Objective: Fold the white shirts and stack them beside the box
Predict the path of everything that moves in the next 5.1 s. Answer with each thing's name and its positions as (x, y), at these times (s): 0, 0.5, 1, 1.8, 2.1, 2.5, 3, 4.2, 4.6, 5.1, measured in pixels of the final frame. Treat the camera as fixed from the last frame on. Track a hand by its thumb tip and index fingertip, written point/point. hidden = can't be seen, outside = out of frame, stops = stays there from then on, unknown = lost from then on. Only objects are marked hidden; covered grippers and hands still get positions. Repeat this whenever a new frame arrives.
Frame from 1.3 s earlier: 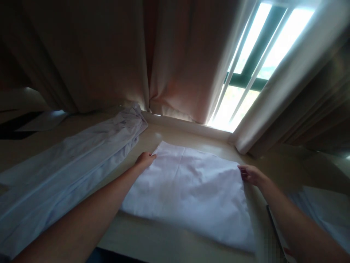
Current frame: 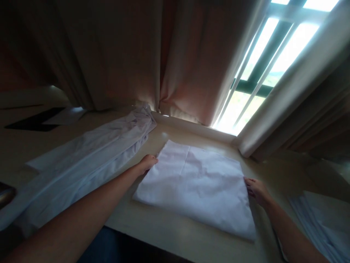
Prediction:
left hand: (161, 161)/(158, 163) (166, 151)/(164, 152) (163, 161)/(156, 164) (150, 175)/(147, 177) (146, 191)/(141, 193) (145, 192)/(142, 193) (144, 192)/(142, 192) stops

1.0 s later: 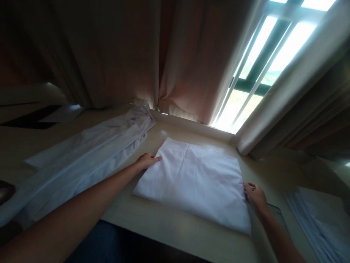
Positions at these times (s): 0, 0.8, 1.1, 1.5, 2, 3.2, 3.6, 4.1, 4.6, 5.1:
left hand: (162, 158)/(154, 161) (149, 172)/(145, 174) (144, 187)/(139, 190) (144, 188)/(140, 190) (143, 188)/(141, 188) (143, 189)/(140, 189) (144, 189)/(141, 188) (143, 189)/(141, 187) (228, 226)/(222, 201) (203, 203)/(194, 184)

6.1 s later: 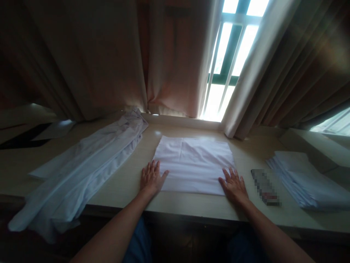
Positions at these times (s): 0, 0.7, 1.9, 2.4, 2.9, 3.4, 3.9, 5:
partly folded white shirt: (194, 163) (194, 164) (191, 163) (191, 163) (191, 163) (193, 164) (192, 171) (201, 173)

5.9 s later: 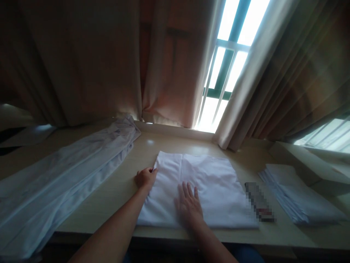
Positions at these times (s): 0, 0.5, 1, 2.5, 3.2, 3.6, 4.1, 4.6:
partly folded white shirt: (195, 188) (195, 187) (194, 188) (193, 183) (189, 183) (192, 191) (191, 189) (196, 186)
left hand: (157, 169)/(153, 171) (153, 170)/(152, 168) (156, 169)/(151, 166) (156, 199)/(151, 182) (156, 199)/(150, 182) (153, 193)/(147, 180) (230, 237)/(230, 212) (253, 250)/(250, 214)

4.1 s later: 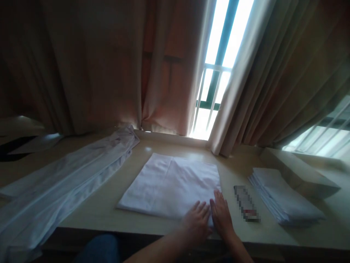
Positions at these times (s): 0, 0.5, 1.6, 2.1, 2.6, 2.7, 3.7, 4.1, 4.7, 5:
left hand: (212, 230)/(214, 209) (232, 241)/(230, 210) (226, 244)/(229, 220) (228, 242)/(230, 216) unknown
right hand: (210, 201)/(213, 192) (203, 197)/(210, 188) (206, 166)/(214, 164) (190, 186)/(195, 176) (169, 203)/(170, 192) (170, 193)/(173, 184) (176, 161)/(182, 157) (171, 173)/(176, 164) (187, 164)/(190, 159) (178, 181)/(181, 171)

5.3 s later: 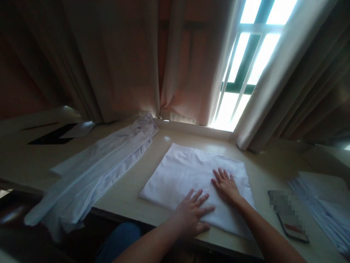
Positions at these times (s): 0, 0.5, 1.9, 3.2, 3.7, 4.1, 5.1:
partly folded white shirt: (200, 184) (206, 187) (202, 191) (199, 191) (198, 193) (201, 196) (202, 197)
left hand: (211, 232)/(216, 208) (210, 233)/(215, 207) (218, 212)/(221, 205) (158, 173)/(159, 164) (141, 238)/(156, 209) (133, 229)/(155, 207) (142, 226)/(162, 204)
right hand: (213, 181)/(214, 171) (226, 164)/(230, 158) (218, 212)/(221, 197) (217, 212)/(220, 197) (245, 244)/(248, 219) (253, 257)/(253, 228) outside/(259, 231)

